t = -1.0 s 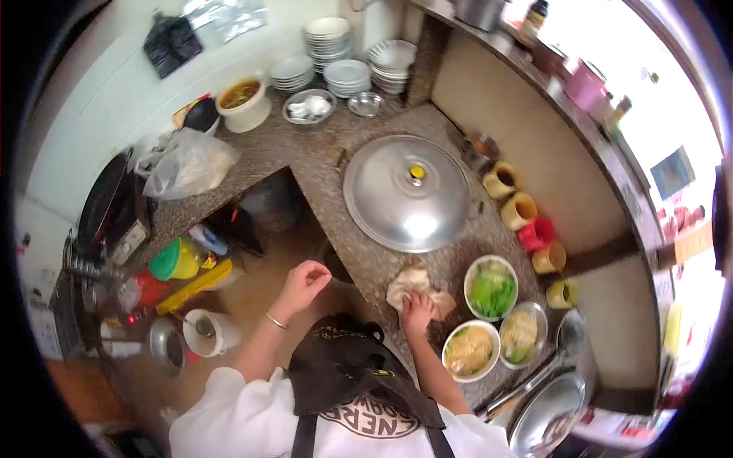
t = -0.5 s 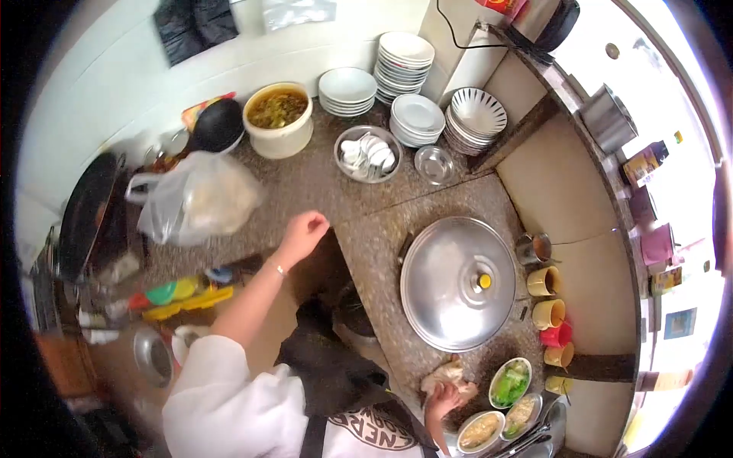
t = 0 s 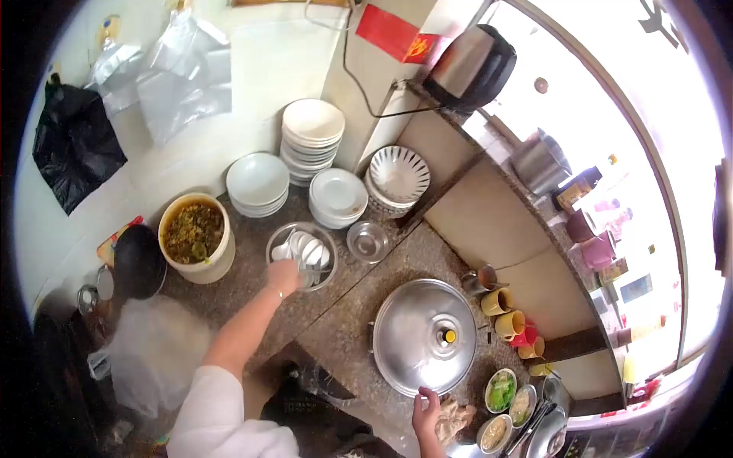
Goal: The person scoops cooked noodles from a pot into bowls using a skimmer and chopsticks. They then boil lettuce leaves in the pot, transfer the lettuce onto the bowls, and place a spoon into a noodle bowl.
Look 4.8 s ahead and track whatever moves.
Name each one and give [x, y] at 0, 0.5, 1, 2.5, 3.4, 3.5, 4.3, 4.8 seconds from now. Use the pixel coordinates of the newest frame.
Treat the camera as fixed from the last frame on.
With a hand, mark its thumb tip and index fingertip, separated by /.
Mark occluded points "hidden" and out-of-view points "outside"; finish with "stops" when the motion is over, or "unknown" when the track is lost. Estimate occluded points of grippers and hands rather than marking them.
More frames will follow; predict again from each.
white ceramic soup spoon: hidden hidden [285, 252] [487, 398] [481, 397] [481, 397] [486, 400] [511, 411]
white bowl of noodles topped with lettuce: [500, 390] [500, 390] [500, 390] [500, 390] [501, 389] [499, 390] [502, 384] [525, 390]
left hand: [299, 277]/[292, 274] [295, 275]/[289, 272] [279, 258]/[275, 255] [483, 396]/[478, 401] [516, 363]/[505, 370] [511, 365]/[500, 371] [507, 361]/[500, 366] [528, 371]/[525, 368]
right hand: [418, 398]/[423, 391] [411, 406]/[413, 400] [416, 419]/[417, 415] outside [494, 408]/[488, 406] [499, 409]/[490, 405] [506, 404]/[499, 400] [528, 413]/[523, 403]

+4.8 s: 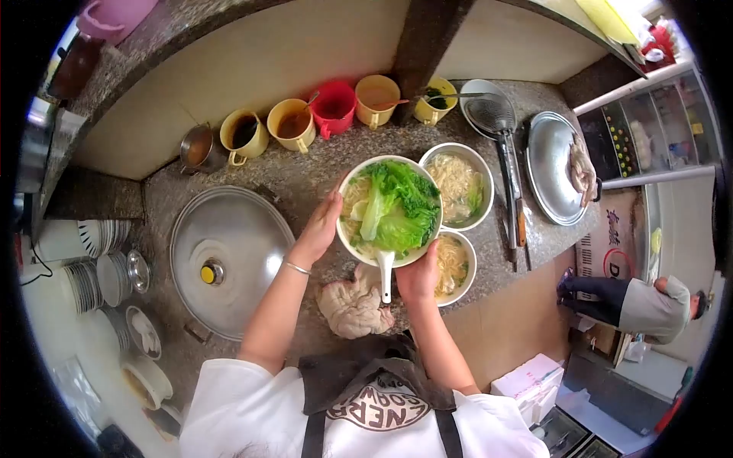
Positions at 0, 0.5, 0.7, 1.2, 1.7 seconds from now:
white ceramic soup spoon: [386, 274] [495, 320] [546, 329] [612, 307] [641, 257]
white bowl of noodles topped with lettuce: [388, 211] [508, 259] [560, 279] [621, 273] [644, 230]
left hand: [339, 195]/[348, 179] [482, 241]/[478, 220] [548, 264]/[542, 257] [622, 260]/[612, 255] [641, 218]/[636, 214]
right hand: [437, 240]/[418, 220] [540, 287]/[528, 267] [581, 303]/[573, 284] [631, 293]/[626, 281] [654, 248]/[649, 238]

